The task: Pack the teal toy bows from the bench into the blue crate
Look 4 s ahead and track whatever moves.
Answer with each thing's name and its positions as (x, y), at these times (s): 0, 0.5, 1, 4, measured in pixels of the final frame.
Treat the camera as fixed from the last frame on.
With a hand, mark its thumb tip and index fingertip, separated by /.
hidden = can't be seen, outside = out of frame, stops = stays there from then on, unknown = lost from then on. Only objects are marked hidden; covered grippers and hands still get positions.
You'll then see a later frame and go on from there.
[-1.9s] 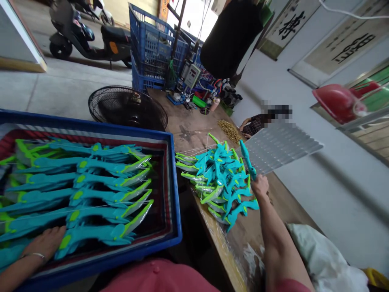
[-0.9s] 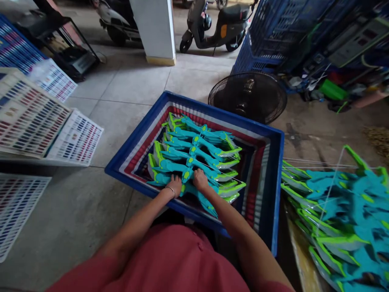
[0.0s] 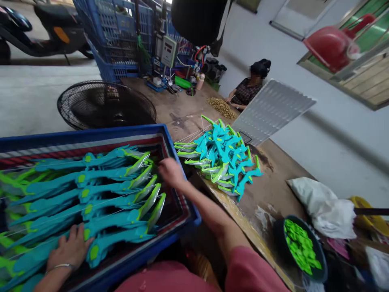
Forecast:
teal toy bow with green tips: hidden (221, 143) (166, 138) (85, 161)
left hand: (93, 237)/(86, 225) (88, 237)/(82, 227) (101, 233)/(93, 218) (111, 234)/(101, 205)
right hand: (162, 169)/(162, 166) (216, 148)/(217, 150) (159, 166)/(169, 165) (119, 187)/(110, 178)

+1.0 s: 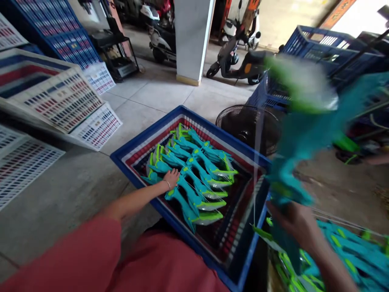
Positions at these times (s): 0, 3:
teal toy bow with green tips: (284, 185) (206, 144)
left hand: (176, 185)/(180, 173) (177, 191)/(188, 171)
right hand: (251, 197)/(261, 206) (204, 174)/(206, 163)

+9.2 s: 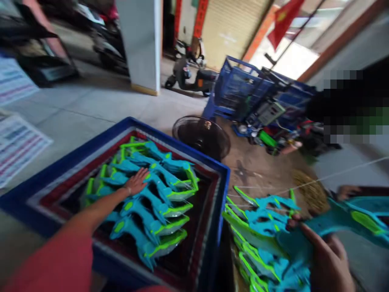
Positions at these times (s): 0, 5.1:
right hand: (300, 222)/(299, 208) (281, 253)/(281, 254)

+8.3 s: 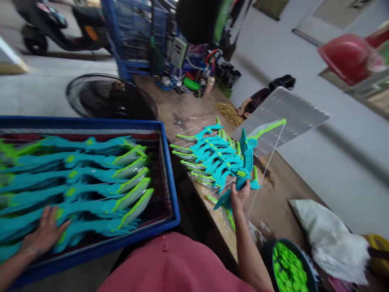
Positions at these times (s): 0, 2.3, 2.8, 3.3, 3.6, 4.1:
teal toy bow with green tips: hidden (239, 188) (209, 170) (167, 145) (121, 165) (79, 173)
right hand: (233, 181)/(244, 177) (232, 194)/(235, 196) unknown

